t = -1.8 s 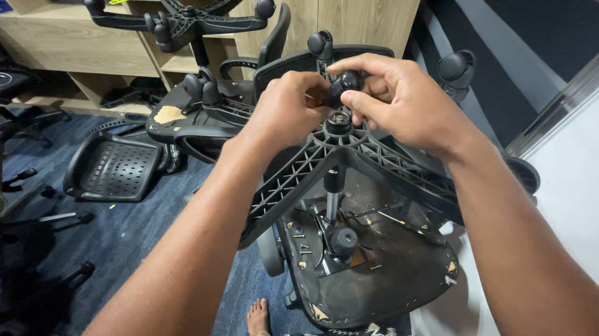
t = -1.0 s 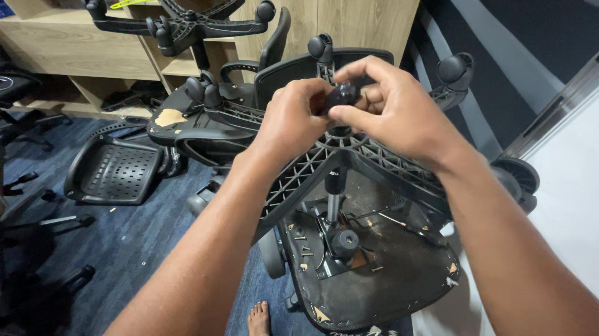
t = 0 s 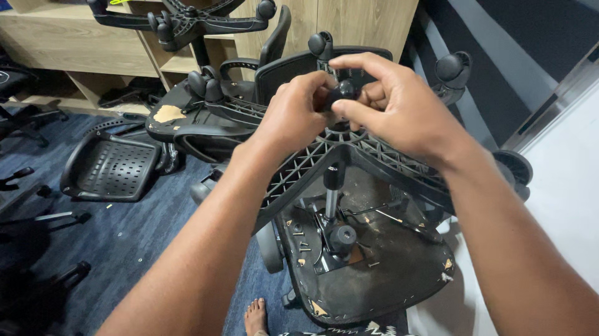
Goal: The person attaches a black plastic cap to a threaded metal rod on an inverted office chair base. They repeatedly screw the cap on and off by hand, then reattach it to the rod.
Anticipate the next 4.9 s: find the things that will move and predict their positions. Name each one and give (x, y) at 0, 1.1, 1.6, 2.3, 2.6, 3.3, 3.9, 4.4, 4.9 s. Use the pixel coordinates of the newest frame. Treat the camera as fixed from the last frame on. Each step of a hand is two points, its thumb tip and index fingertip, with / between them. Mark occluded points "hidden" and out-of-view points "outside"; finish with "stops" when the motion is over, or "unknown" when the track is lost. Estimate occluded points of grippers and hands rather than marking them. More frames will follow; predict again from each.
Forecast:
black plastic cap: (341, 92) (348, 93) (345, 89) (349, 90) (349, 91) (348, 88) (356, 89) (357, 90) (358, 86)
left hand: (342, 117)/(334, 93) (349, 118)/(348, 86) (339, 116)/(337, 82) (343, 119)/(332, 93) (345, 117)/(341, 82) (341, 117)/(335, 91) (348, 113)/(340, 84) stops
right hand: (341, 113)/(334, 71) (349, 104)/(339, 89) (347, 100)/(340, 83) (337, 97)/(354, 90) (347, 102)/(343, 85) (347, 95)/(358, 87) (341, 109)/(349, 66) (351, 98)/(348, 71) (355, 97)/(351, 75)

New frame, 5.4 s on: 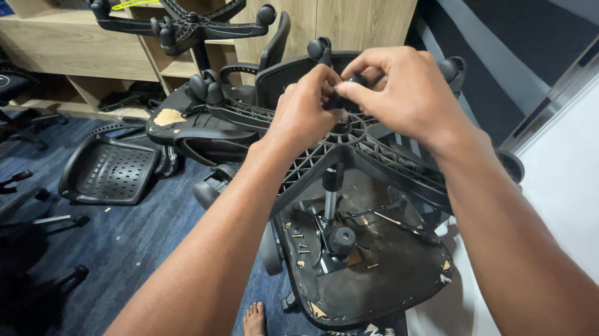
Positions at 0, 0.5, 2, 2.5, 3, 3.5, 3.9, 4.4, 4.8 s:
black plastic cap: (346, 91) (352, 88) (345, 101) (348, 95) (353, 94) (350, 100) (356, 93) (356, 100) (360, 92)
left hand: (345, 118)/(335, 86) (344, 114)/(338, 90) (347, 121)/(333, 92) (350, 119)/(339, 91) (343, 120)/(334, 93) (347, 122)/(337, 93) (348, 125)/(337, 94) (348, 125)/(342, 96) (347, 114)/(344, 94)
right hand: (343, 91)/(350, 77) (350, 95)/(350, 76) (341, 92)/(354, 92) (342, 92)/(352, 90) (348, 89)/(361, 89) (346, 91)/(361, 102) (352, 88)/(365, 88) (355, 85)/(372, 101) (357, 97)/(361, 87)

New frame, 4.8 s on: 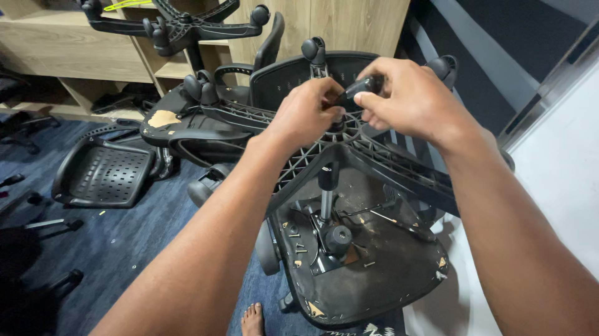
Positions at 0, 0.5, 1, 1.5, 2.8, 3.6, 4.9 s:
black plastic cap: (358, 91) (357, 98) (363, 98) (361, 103) (365, 96) (363, 97) (359, 101)
left hand: (345, 113)/(342, 93) (347, 121)/(337, 95) (348, 120)/(341, 97) (348, 126)/(344, 96) (356, 116)/(342, 95) (353, 118)/(344, 94) (358, 126)/(349, 97)
right hand: (355, 96)/(359, 85) (349, 98)/(359, 99) (358, 101)/(368, 105) (356, 96)/(372, 117) (357, 108)/(369, 96) (360, 86)/(376, 116) (355, 88)/(371, 115)

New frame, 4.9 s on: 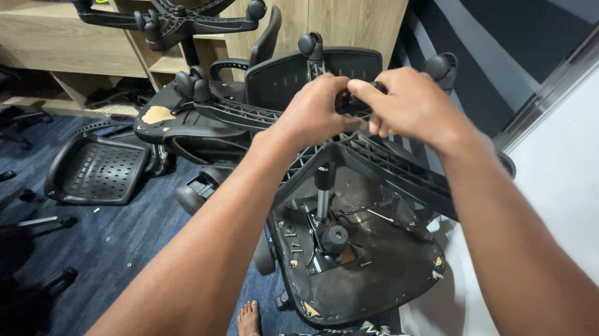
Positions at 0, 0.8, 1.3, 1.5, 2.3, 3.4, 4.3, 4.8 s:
black plastic cap: (357, 100) (365, 93) (361, 96) (355, 102) (362, 99) (367, 93) (367, 63) (287, 65)
left hand: (355, 126)/(347, 95) (356, 113)/(341, 87) (349, 117)/(344, 88) (353, 126)/(344, 91) (357, 121)/(353, 89) (347, 115)/(343, 97) (340, 94)/(335, 72) (269, 88)/(274, 65)
right hand: (353, 86)/(369, 114) (356, 109)/(365, 87) (355, 110)/(357, 92) (353, 92)/(370, 119) (363, 107)/(368, 89) (361, 100)/(360, 90) (365, 65)/(367, 69) (290, 70)/(283, 58)

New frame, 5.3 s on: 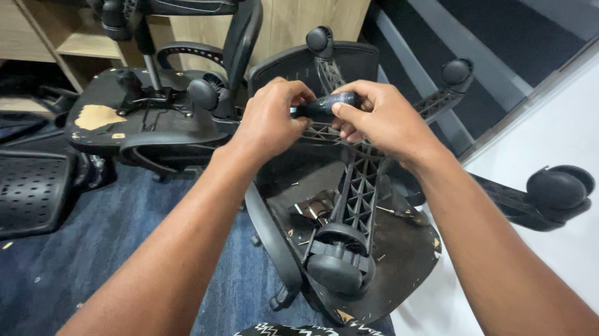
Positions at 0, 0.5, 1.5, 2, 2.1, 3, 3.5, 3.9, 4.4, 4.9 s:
black plastic cap: (329, 105) (324, 106) (330, 112) (332, 120) (327, 123) (335, 112) (341, 109) (340, 117) (337, 118) (338, 110)
left hand: (308, 121)/(311, 97) (311, 128)/(311, 101) (309, 135)/(306, 111) (307, 135)/(311, 112) (312, 140)/(310, 114) (318, 132)/(311, 110) (318, 124)/(320, 110) (318, 133)/(316, 110) stops
right hand: (335, 107)/(330, 105) (327, 112)/(325, 106) (334, 117)/(338, 116) (327, 124)/(332, 129) (326, 111)/(333, 140) (339, 118)/(342, 118) (343, 116)/(338, 111) (343, 121)/(347, 108) (339, 131)/(341, 112) (341, 119)/(339, 108)

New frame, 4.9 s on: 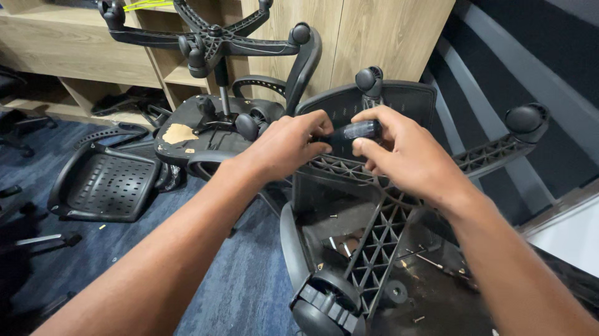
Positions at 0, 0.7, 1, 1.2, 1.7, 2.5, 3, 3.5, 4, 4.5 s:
black plastic cap: (353, 133) (353, 145) (354, 139) (352, 133) (350, 134) (353, 137) (349, 135) (360, 133) (362, 131) (354, 127)
left hand: (329, 151)/(327, 128) (340, 165)/(347, 132) (336, 154)/(334, 128) (337, 156)/(340, 123) (338, 156)/(339, 126) (330, 154)/(325, 131) (325, 154)/(322, 133) (329, 152)/(327, 130) (327, 149)/(324, 127) (326, 149)/(322, 127)
right hand: (355, 143)/(353, 131) (364, 122)/(359, 138) (354, 144)/(353, 121) (358, 117)/(356, 125) (355, 120)/(367, 148) (349, 152)/(356, 125) (345, 139)/(360, 121) (359, 142)/(370, 126) (355, 136)/(370, 120) (355, 129)/(366, 117)

